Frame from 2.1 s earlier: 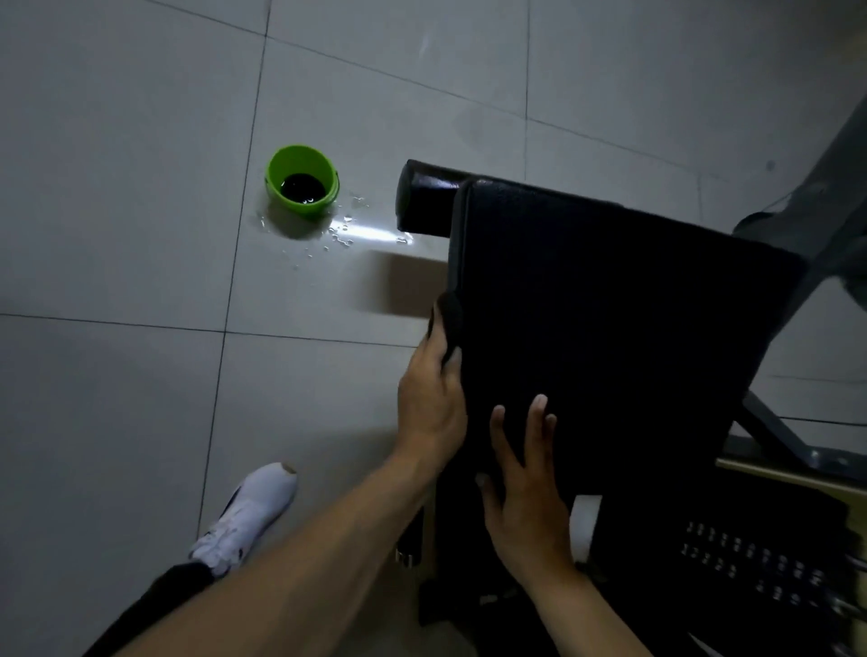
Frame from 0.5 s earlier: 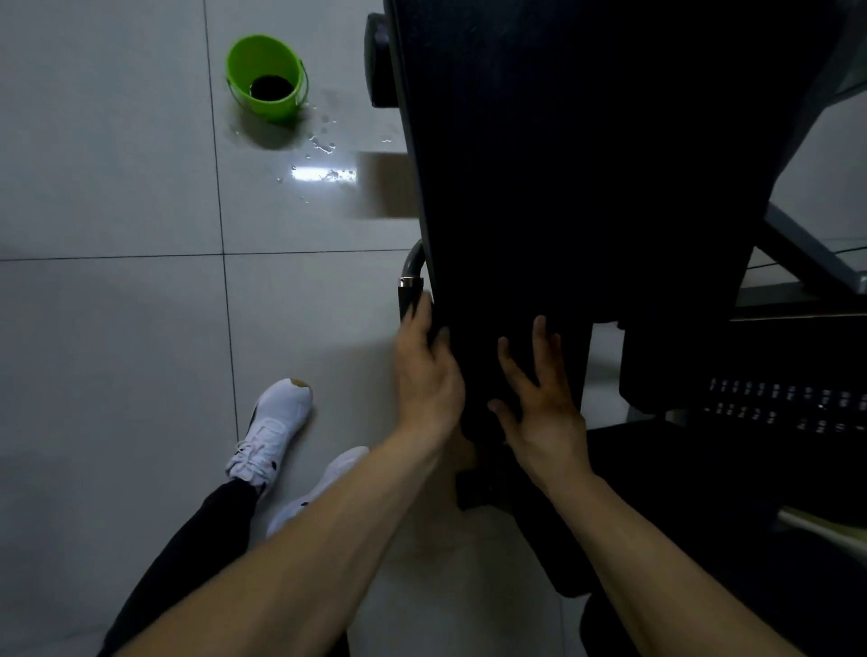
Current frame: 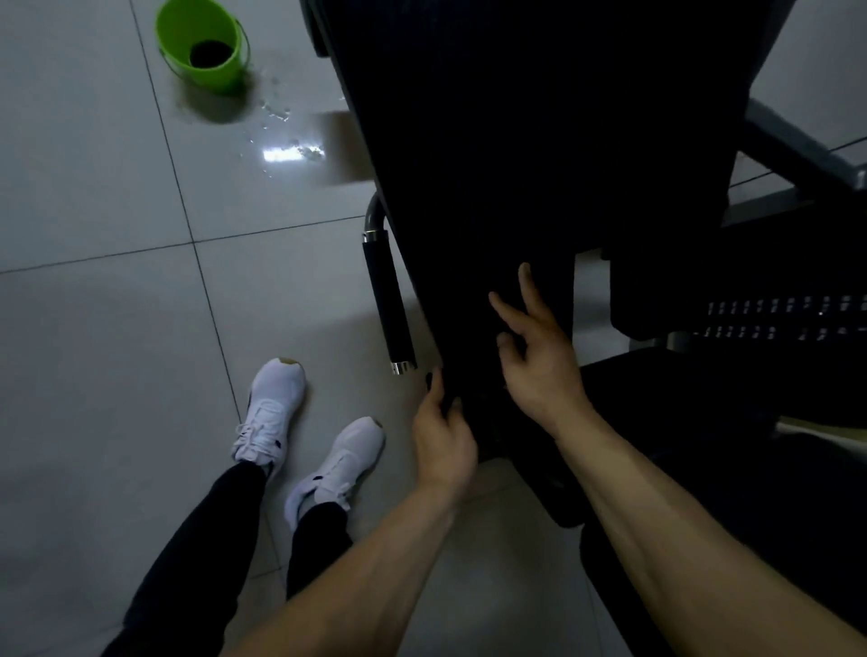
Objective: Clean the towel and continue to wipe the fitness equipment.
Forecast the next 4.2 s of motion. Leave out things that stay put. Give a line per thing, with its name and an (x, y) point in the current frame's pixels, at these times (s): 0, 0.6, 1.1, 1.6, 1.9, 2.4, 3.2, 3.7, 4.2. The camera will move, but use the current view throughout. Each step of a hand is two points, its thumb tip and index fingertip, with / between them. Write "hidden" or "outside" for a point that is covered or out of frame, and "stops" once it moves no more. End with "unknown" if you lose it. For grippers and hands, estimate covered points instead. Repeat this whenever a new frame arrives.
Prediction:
black cleaning towel: (443, 389) (449, 418) (441, 402) (521, 294) (621, 205) outside outside outside outside
left hand: (456, 405)/(449, 371) (449, 350)/(449, 321) (471, 317)/(471, 256) (464, 300)/(498, 263) (600, 118)/(566, 209) outside outside outside outside
right hand: (507, 334)/(495, 291) (457, 406)/(446, 399) (458, 403)/(460, 393) (521, 306)/(523, 287) (602, 220)/(632, 191) outside outside outside outside

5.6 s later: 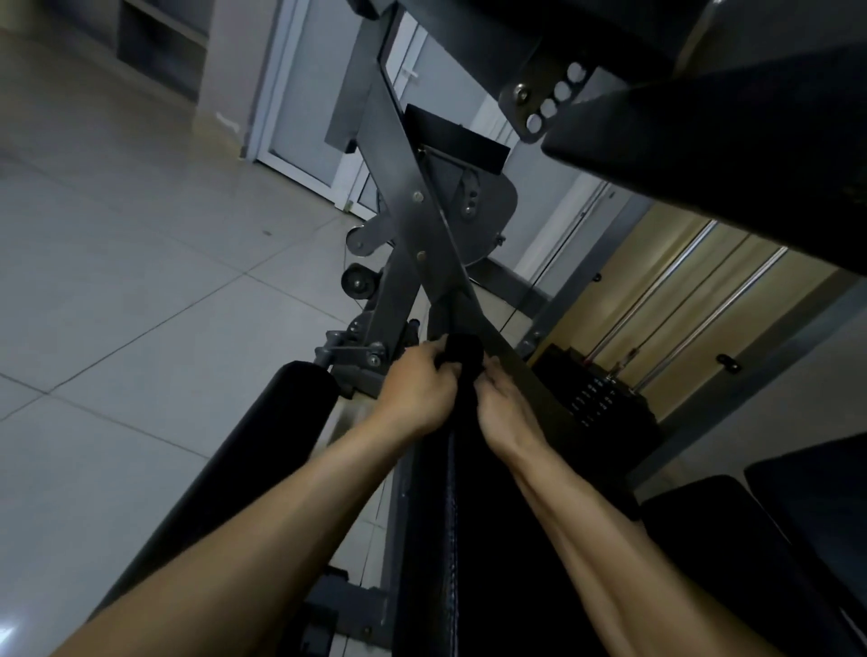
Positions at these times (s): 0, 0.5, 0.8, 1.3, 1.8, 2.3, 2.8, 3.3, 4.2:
black cleaning towel: (463, 355) (457, 301) (468, 294) (474, 381) (529, 406) (477, 344) (456, 411) outside (695, 577)
left hand: (452, 368)/(464, 350) (452, 311)/(454, 315) (462, 302)/(468, 299) (455, 397)/(466, 358) (465, 408)/(446, 348) (433, 421)/(453, 416) (376, 471)/(413, 506) (365, 460)/(430, 533) (729, 556)/(701, 542)
right hand: (481, 368)/(484, 348) (480, 364)/(482, 346) (476, 364)/(484, 351) (500, 372)/(475, 365) (504, 398)/(530, 368) (465, 342)/(459, 345) (443, 418)/(433, 396) outside/(420, 632) (701, 532)/(696, 517)

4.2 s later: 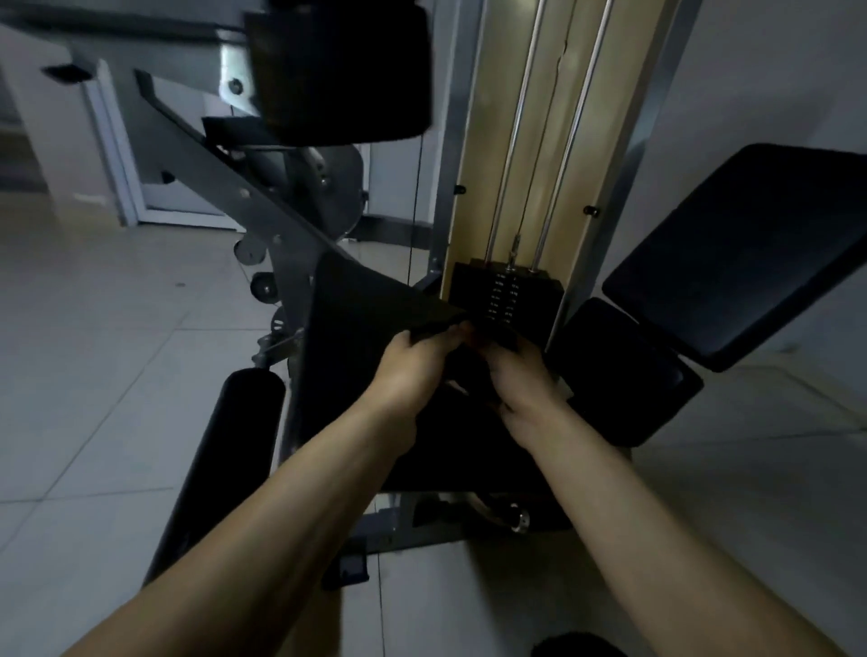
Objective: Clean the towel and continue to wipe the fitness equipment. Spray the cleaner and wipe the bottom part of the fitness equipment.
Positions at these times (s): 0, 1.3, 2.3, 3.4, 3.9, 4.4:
black cleaning towel: (463, 358) outside outside (555, 431) (528, 432) (611, 574)
left hand: (462, 333)/(464, 336) outside outside (578, 469)/(567, 430) (560, 436)/(527, 423) (648, 600)/(639, 599)
right hand: (461, 330)/(457, 323) outside outside (648, 546)/(652, 547) (602, 564)/(610, 588) (674, 591)/(693, 575)

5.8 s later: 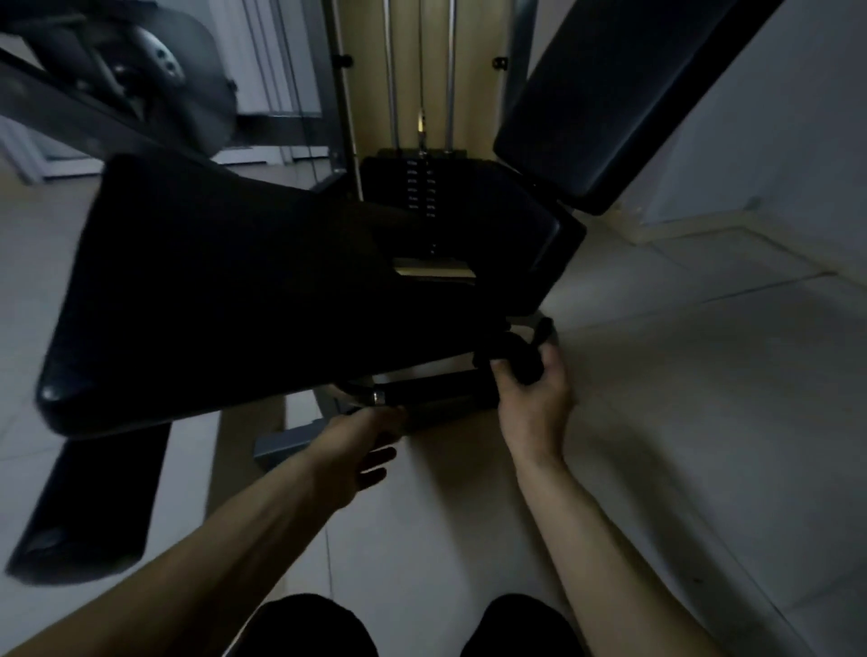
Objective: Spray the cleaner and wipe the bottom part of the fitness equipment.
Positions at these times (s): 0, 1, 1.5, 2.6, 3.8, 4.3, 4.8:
black cleaning towel: (518, 356) (458, 372) (446, 365) (509, 389) (453, 418) (537, 383) (391, 386)
left hand: (400, 416)/(400, 416) (359, 391)/(361, 402) (361, 393)/(363, 398) (362, 393)/(365, 402) (359, 391)/(360, 403) (362, 391)/(360, 400) (359, 390)/(366, 398)
right hand: (497, 359)/(516, 342) (469, 403)/(447, 369) (458, 374)/(439, 354) (499, 393)/(520, 369) (467, 409)/(463, 396) (530, 389)/(559, 385) (402, 394)/(388, 372)

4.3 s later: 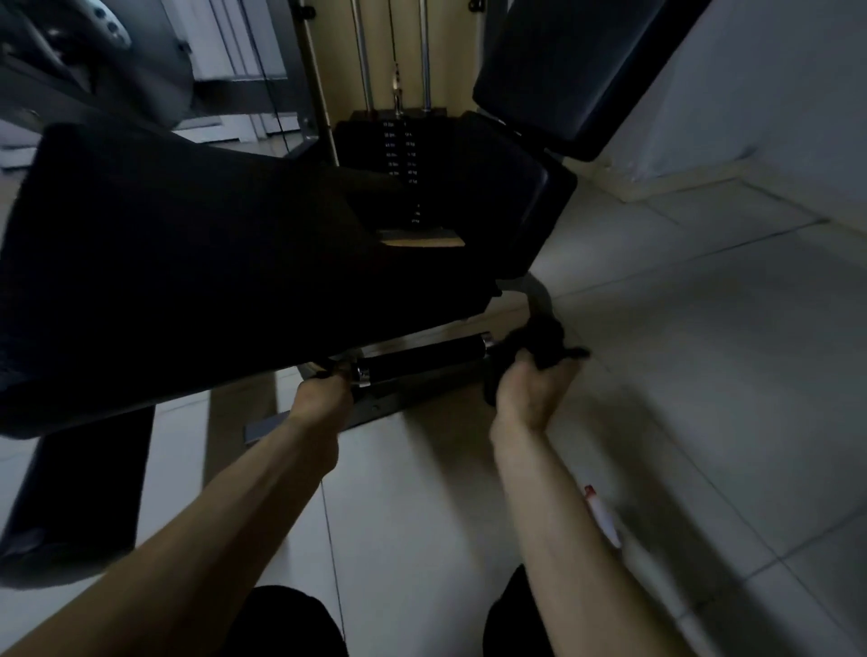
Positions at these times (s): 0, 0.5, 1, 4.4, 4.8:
black cleaning towel: (531, 347) (376, 360) (466, 347) (388, 370) (408, 376)
left hand: (345, 367)/(345, 376) (341, 366)/(350, 374) (342, 365)/(349, 374) (363, 394)/(371, 364) (369, 393)/(378, 360)
right hand: (524, 353)/(554, 348) (388, 367)/(372, 345) (482, 334)/(457, 326) (415, 344)/(422, 348) (405, 343)/(397, 347)

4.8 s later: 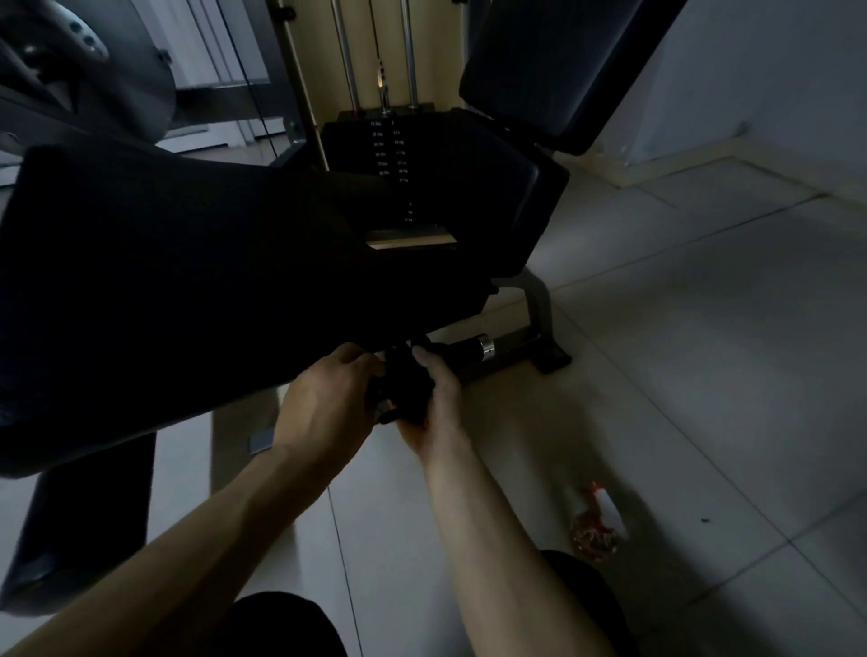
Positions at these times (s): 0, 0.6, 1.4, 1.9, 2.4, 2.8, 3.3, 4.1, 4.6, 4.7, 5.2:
black cleaning towel: (408, 383) (434, 381) (515, 369) (474, 347) (477, 367) (474, 385) (381, 378) (472, 389) (475, 370) (495, 315) (321, 398)
left hand: (369, 403)/(377, 370) (401, 378)/(402, 350) (400, 374)/(397, 354) (395, 389)/(393, 371) (396, 387)/(395, 366) (379, 417)/(387, 389) (343, 404)/(357, 401) (339, 406)/(352, 397) (328, 402)/(341, 396) (335, 401)/(345, 393) (320, 400)/(361, 399)
right hand: (403, 351)/(395, 354) (435, 357)/(427, 347) (513, 356)/(533, 339) (447, 330)/(441, 335) (493, 338)/(471, 330) (455, 379)/(492, 358) (370, 394)/(374, 340) (479, 377)/(480, 367) (454, 369)/(478, 352) (473, 322)/(493, 291) (305, 409)/(320, 358)

